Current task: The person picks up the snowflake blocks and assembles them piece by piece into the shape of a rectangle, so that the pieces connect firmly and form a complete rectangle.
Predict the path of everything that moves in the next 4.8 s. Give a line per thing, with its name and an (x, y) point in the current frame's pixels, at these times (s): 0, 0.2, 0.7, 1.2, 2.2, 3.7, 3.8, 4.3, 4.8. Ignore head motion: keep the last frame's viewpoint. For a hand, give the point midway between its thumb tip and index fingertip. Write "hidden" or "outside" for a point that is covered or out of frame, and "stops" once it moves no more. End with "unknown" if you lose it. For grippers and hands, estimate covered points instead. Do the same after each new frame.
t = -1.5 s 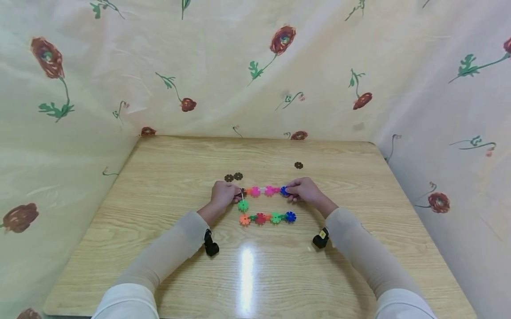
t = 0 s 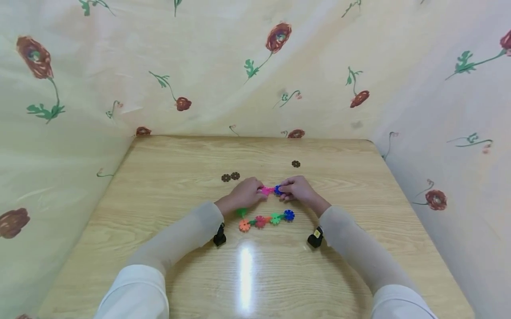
multicolored snowflake block assembly: (263, 208) (263, 207) (264, 208) (266, 223) (263, 229) stops
brown snowflake block: (296, 164) (296, 164) (296, 164) (296, 164) hidden (266, 192) (262, 196) (254, 202) (253, 201)
left hand: (274, 194) (274, 195) (274, 198) (264, 206) (256, 200) stops
right hand: (288, 188) (286, 188) (284, 186) (270, 188) (298, 162) (277, 190) (273, 194) (265, 202) (262, 202)

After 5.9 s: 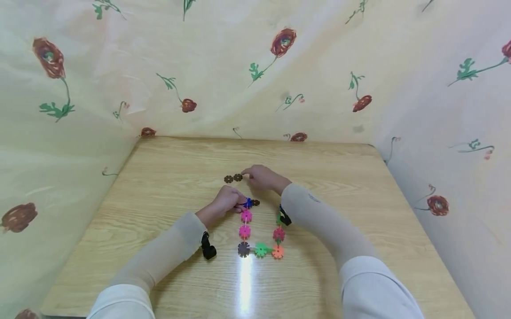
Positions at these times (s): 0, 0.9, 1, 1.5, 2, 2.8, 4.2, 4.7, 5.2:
brown snowflake block: (238, 177) (254, 184) (257, 186) (264, 203) stops
brown snowflake block: (228, 179) (228, 179) (228, 179) (228, 179) (228, 179) (228, 179) (242, 183) (259, 186) (270, 198)
right hand: (253, 178) (263, 187) (267, 189) (273, 200) (271, 202) (269, 200) (251, 182) (267, 187) (278, 200)

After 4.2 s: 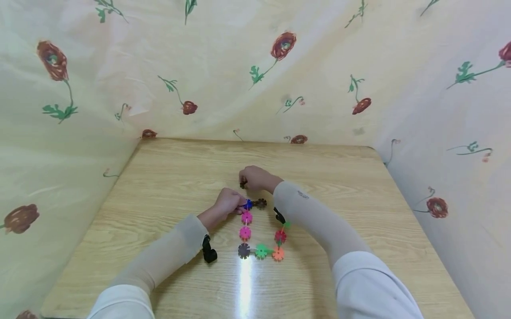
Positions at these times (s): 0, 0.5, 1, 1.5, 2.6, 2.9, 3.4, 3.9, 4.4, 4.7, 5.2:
brown snowflake block: (243, 184) (259, 188) (270, 199) stops
right hand: (251, 184) (268, 188) (278, 202) (278, 203) (275, 203) (274, 203) (294, 195) (291, 199) (286, 197) stops

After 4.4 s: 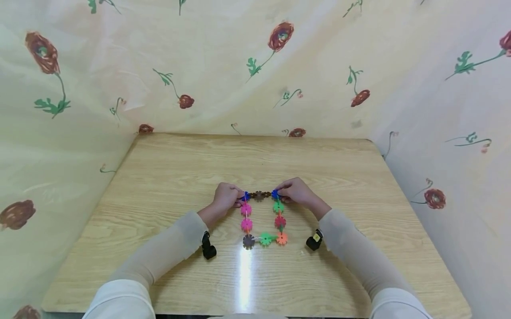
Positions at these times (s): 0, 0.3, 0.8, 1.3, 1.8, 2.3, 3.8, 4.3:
brown snowflake block: (253, 195) (254, 196) (253, 195) (251, 197) (247, 216) (248, 219) (248, 220) (244, 216)
brown snowflake block: (259, 196) (259, 196) (260, 196) (257, 195) (248, 209) (248, 212) stops
brown snowflake block: (267, 194) (267, 194) (266, 195) (263, 192) (249, 201) (248, 205) (247, 206) (244, 203)
left hand: (252, 194) (252, 195) (251, 195) (252, 199) (251, 224) (248, 220) (256, 195) (252, 190)
right hand: (285, 192) (283, 192) (282, 192) (279, 185) (256, 188) (267, 183) (281, 201) (277, 196)

